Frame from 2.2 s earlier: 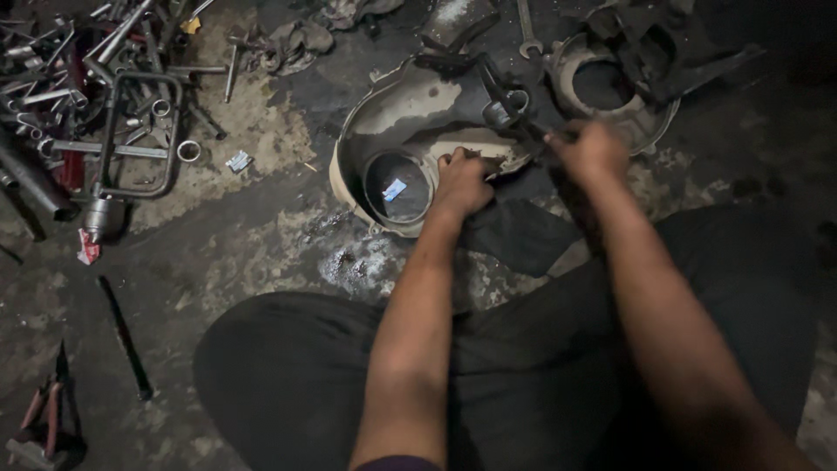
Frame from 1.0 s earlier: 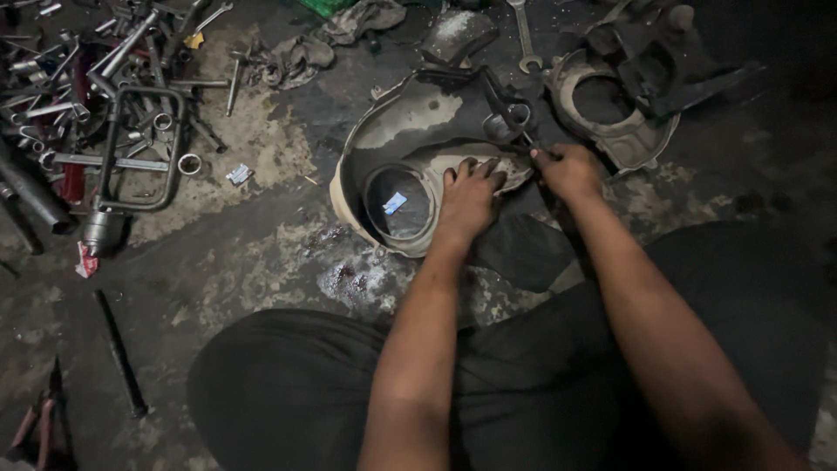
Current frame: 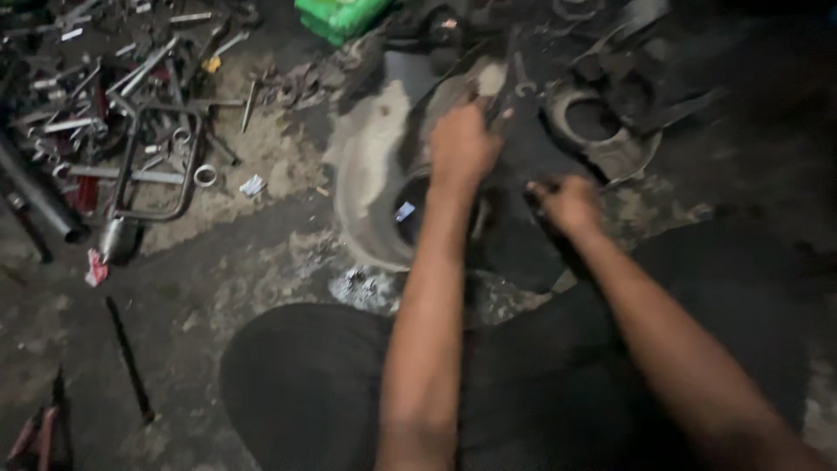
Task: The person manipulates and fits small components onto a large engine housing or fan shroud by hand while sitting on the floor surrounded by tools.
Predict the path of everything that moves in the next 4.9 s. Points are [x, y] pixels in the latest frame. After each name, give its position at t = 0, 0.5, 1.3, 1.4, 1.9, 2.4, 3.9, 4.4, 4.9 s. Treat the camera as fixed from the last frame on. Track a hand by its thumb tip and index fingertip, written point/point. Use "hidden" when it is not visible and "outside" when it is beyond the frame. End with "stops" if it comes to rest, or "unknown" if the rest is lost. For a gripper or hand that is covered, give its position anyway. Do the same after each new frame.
large grey fan shroud: [408, 154] [469, 153] [467, 163] [466, 166] [475, 145] [492, 116] [457, 160] [463, 160] [458, 146]
small screwdriver: [544, 187] [564, 168] hidden hidden hidden [562, 160] [571, 147] [554, 166] [549, 163]
left hand: [506, 116]/[491, 101] [401, 102]/[430, 83] [395, 129]/[407, 132] [395, 128]/[406, 135] [399, 95]/[387, 90] [500, 129]/[509, 94] [524, 195]/[524, 195] [419, 138]/[386, 104] [408, 123]/[377, 100]
right hand: [530, 187]/[547, 183] [553, 165]/[554, 169] [556, 169]/[555, 168] [556, 171]/[554, 171] [557, 160]/[559, 156] [558, 157]/[556, 159] [569, 147]/[579, 141] [547, 173]/[564, 158] [534, 174]/[562, 153]

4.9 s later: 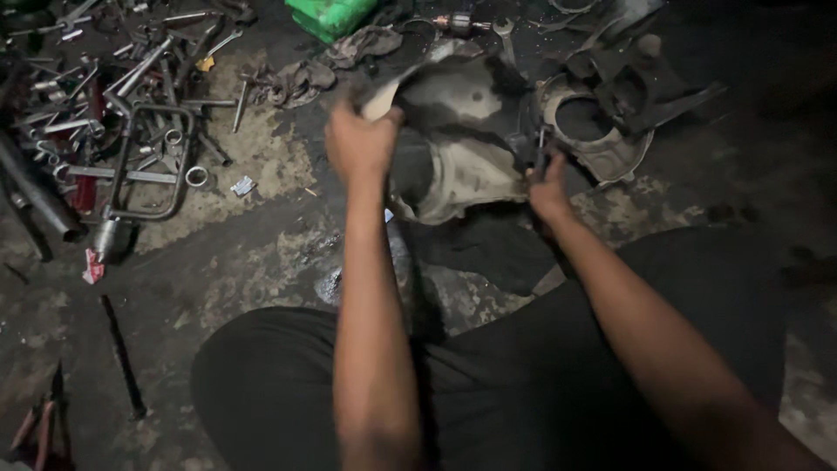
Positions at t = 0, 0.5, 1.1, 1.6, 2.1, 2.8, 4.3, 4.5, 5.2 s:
large grey fan shroud: [447, 137] [422, 144] [410, 157] [404, 162] [403, 173] [411, 170] [402, 165] stops
small screwdriver: [541, 154] [512, 160] [507, 180] [502, 181] [530, 176] [526, 178] [519, 184] [520, 182] [502, 185]
left hand: [391, 115]/[361, 92] [351, 131]/[318, 102] [325, 144]/[307, 142] [447, 179]/[441, 159] [445, 207]/[457, 182] [386, 192]/[384, 191] [468, 216]/[460, 185] [458, 216]/[457, 198] [459, 217]/[448, 205]
right hand: [526, 166]/[555, 144] [511, 179]/[514, 145] [500, 184]/[510, 176] [498, 190]/[519, 184] [524, 181]/[538, 174] [519, 188]/[530, 178] [521, 189]/[528, 173] [525, 190]/[526, 173] [510, 192]/[516, 184]

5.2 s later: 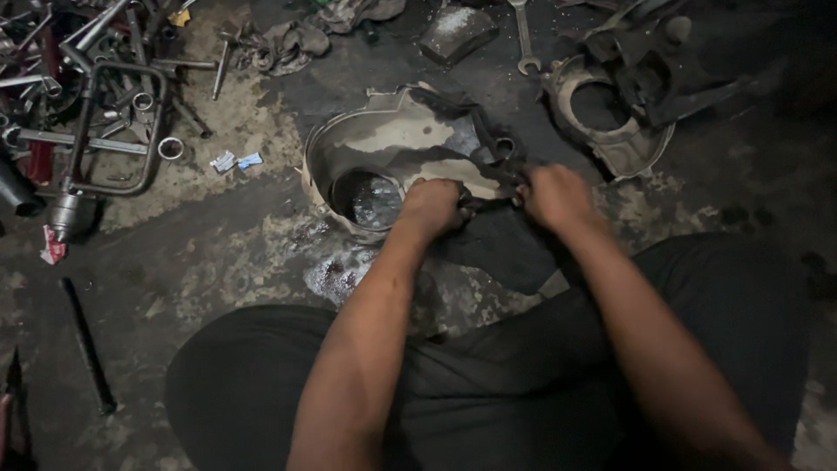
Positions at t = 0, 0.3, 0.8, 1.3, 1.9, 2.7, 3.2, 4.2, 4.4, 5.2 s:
small screwdriver: [515, 181] [512, 173] [536, 139] [511, 168] [509, 166] [513, 172] [509, 169] [508, 171] [505, 171] [497, 173]
left hand: [466, 215]/[454, 200] [465, 213]/[458, 195] [464, 212]/[459, 188] [467, 215]/[466, 196] [467, 215]/[467, 194] [466, 216]/[462, 197] [465, 212]/[467, 191] stops
right hand: [524, 190]/[530, 180] [521, 184]/[531, 175] [534, 147]/[541, 153] [508, 172]/[529, 177] [510, 170]/[533, 180] [520, 161]/[539, 159] [522, 163]/[543, 156] [512, 172]/[514, 167] [510, 174]/[510, 169] [494, 179]/[500, 169]

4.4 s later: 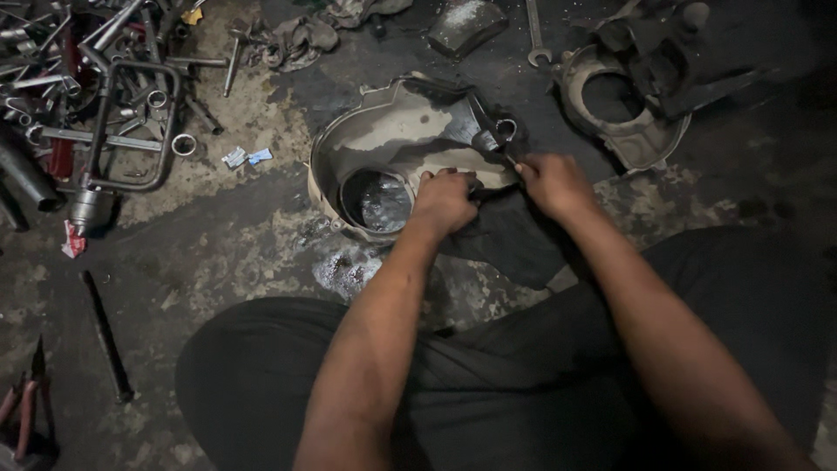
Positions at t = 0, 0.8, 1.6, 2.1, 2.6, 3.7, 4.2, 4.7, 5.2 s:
small screwdriver: [515, 164] [507, 166] [510, 165] [511, 164] [501, 165] [497, 165] [502, 165] [515, 149] [544, 167]
right hand: [520, 167]/[521, 162] [504, 173]/[511, 162] [508, 176]/[511, 164] [512, 176]/[516, 166] [501, 174]/[506, 163] [495, 176]/[501, 158] [501, 178]/[512, 160] [505, 157]/[514, 139] [540, 179]/[546, 163]

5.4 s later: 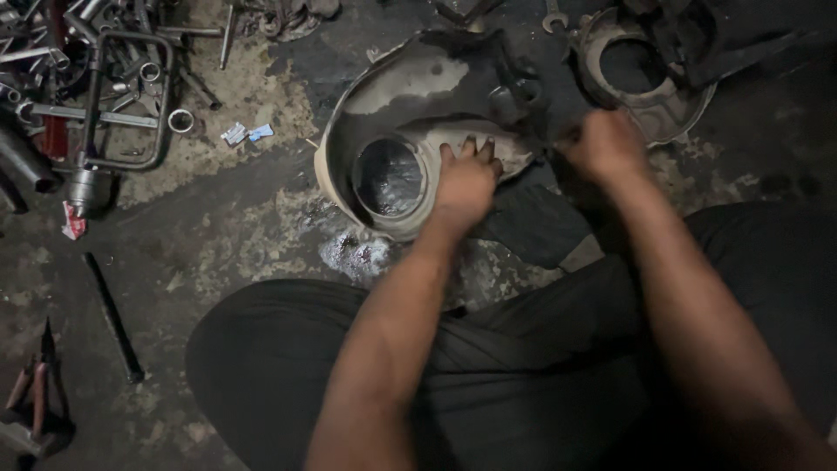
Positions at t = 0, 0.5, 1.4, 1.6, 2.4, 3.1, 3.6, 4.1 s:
small screwdriver: [562, 139] [532, 165] [522, 175] [553, 144] [545, 142] [546, 133] [557, 135] [551, 155]
left hand: [486, 182]/[493, 169] [492, 180]/[492, 160] [487, 172]/[492, 148] [487, 174]/[492, 148] [479, 177]/[500, 155] stops
right hand: [556, 147]/[573, 136] [535, 158]/[543, 152] [531, 169]/[540, 169] [549, 152]/[569, 152] [550, 148]/[560, 123] [547, 158]/[552, 130] [558, 148]/[565, 128] [554, 163]/[568, 158]

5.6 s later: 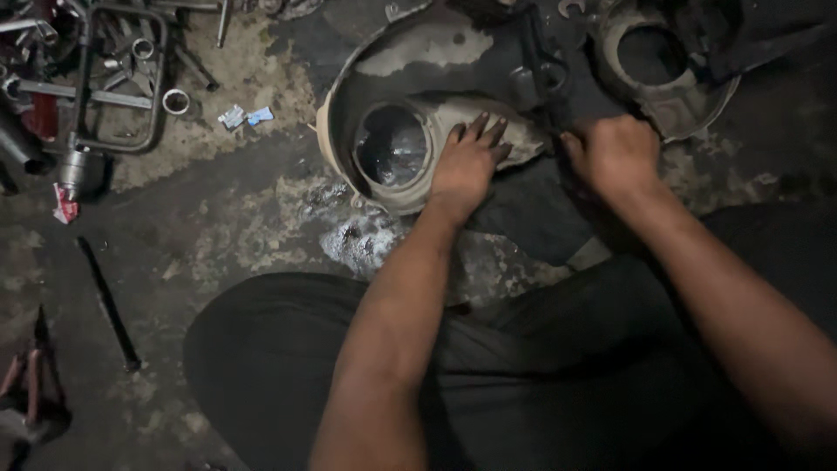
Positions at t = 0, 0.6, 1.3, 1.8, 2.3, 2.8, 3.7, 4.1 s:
large grey fan shroud: [434, 98] [439, 97] [457, 98] [453, 97] [451, 94] [439, 93] [452, 41] [452, 41]
small screwdriver: [560, 136] [560, 133] [590, 120] [579, 113] [582, 114] [577, 116] hidden hidden
left hand: [490, 165]/[506, 151] [491, 164]/[505, 150] [486, 178]/[510, 147] [483, 175]/[507, 148] [484, 177]/[507, 145] [481, 162]/[482, 129] [627, 197]/[620, 192] [642, 167]/[635, 168]
right hand: [564, 140]/[572, 130] [561, 140]/[568, 128] [587, 122]/[604, 106] [583, 127]/[592, 112] [582, 128]/[594, 119] [577, 129]/[583, 117] [585, 37]/[593, 11] [639, 61]/[654, 46]

